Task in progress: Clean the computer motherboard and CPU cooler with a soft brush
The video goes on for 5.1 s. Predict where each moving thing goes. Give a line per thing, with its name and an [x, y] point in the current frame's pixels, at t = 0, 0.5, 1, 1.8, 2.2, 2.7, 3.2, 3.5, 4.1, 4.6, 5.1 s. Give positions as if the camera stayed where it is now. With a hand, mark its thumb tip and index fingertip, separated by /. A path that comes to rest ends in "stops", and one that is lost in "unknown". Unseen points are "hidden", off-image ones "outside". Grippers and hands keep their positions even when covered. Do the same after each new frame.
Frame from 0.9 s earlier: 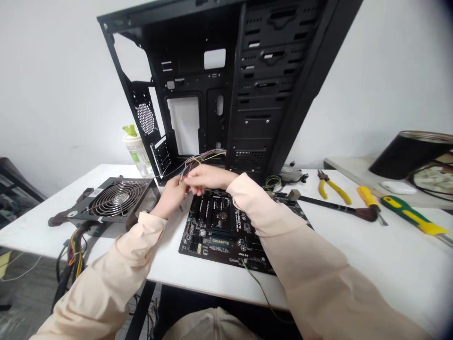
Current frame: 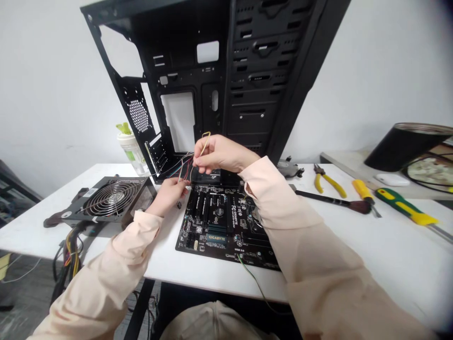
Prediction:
right hand: [192, 164]/[196, 159] [195, 179]/[192, 175] [195, 189]/[190, 190] [194, 189]/[187, 192] [193, 189]/[187, 191] [193, 188]/[188, 193] [194, 190]/[189, 194] [195, 191]/[189, 195] [193, 193]/[189, 196] [195, 163]/[196, 154] [183, 183]/[191, 190]

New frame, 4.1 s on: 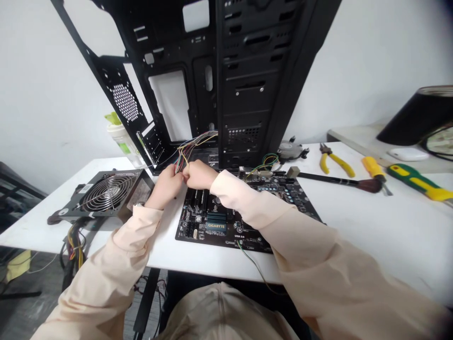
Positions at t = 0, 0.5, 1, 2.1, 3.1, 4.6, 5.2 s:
left hand: [186, 169]/[183, 171] [180, 162]/[181, 166] [182, 164]/[182, 167] [178, 174]/[186, 174] [198, 176]/[191, 180] [187, 178]/[185, 183] [187, 180]/[185, 185]
right hand: [191, 182]/[186, 186] [190, 151]/[190, 141] [178, 174]/[187, 180] [185, 173]/[187, 172] [196, 185]/[179, 173] [202, 202]/[195, 199] [204, 201]/[195, 196]

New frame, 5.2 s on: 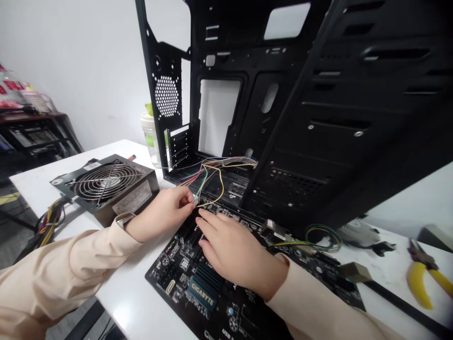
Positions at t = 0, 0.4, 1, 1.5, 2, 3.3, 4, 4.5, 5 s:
right hand: [202, 240]/[195, 226] [202, 237]/[195, 224] [202, 238]/[195, 226] [203, 237]/[196, 226] [202, 237]/[196, 225] [202, 238]/[196, 224] [201, 237]/[195, 223] [198, 241]/[193, 212] [200, 242]/[200, 239]

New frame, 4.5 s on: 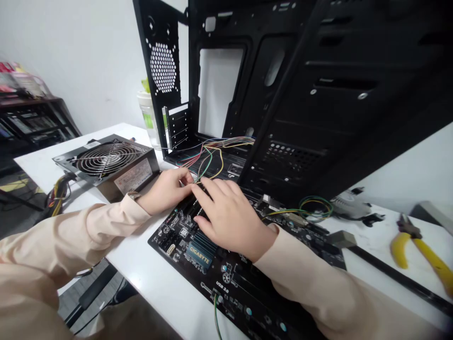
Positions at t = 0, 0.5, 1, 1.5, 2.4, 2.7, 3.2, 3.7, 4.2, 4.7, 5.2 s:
left hand: [193, 184]/[189, 188] [196, 186]/[191, 190] [192, 185]/[194, 183] [195, 185]/[189, 190] [174, 173]/[173, 176] [176, 186]/[175, 185] [185, 171]/[181, 186] [168, 176]/[180, 179] [179, 181]/[182, 182] [190, 177]/[188, 184] [188, 184]/[185, 179]
right hand: [196, 213]/[191, 187] [198, 213]/[198, 211] [195, 215]/[178, 199] [190, 219]/[177, 193] [193, 218]/[186, 195] [191, 218]/[191, 198] stops

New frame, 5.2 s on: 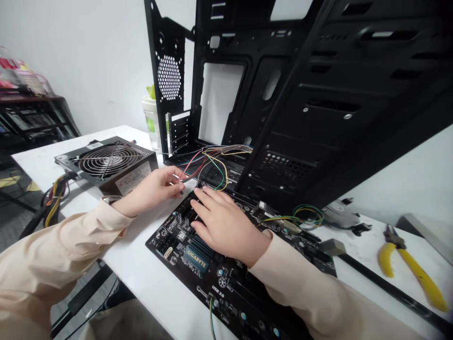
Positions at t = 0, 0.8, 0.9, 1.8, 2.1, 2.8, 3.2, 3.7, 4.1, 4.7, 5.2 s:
left hand: [188, 187]/[185, 183] [189, 194]/[188, 197] [188, 195]/[188, 197] [183, 197]/[187, 199] [184, 197]/[190, 201] [185, 192]/[190, 178] [170, 188]/[168, 191] [167, 180]/[168, 186] [182, 182]/[172, 195] [186, 203]/[193, 197] [186, 204]/[181, 208]

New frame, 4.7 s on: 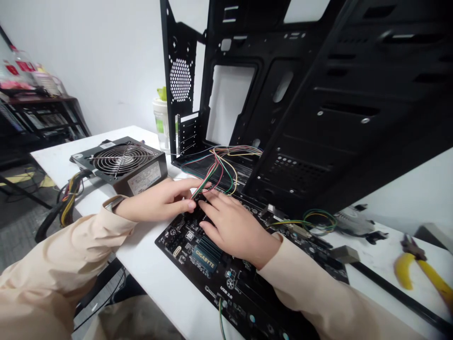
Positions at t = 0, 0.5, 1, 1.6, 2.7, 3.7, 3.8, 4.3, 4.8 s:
left hand: [197, 204]/[203, 198] [196, 204]/[191, 208] [195, 214]/[189, 220] [191, 199]/[187, 201] [193, 203]/[189, 205] [193, 203]/[190, 206] [193, 204]/[190, 207] [192, 207]/[188, 210] [191, 209]/[188, 213]

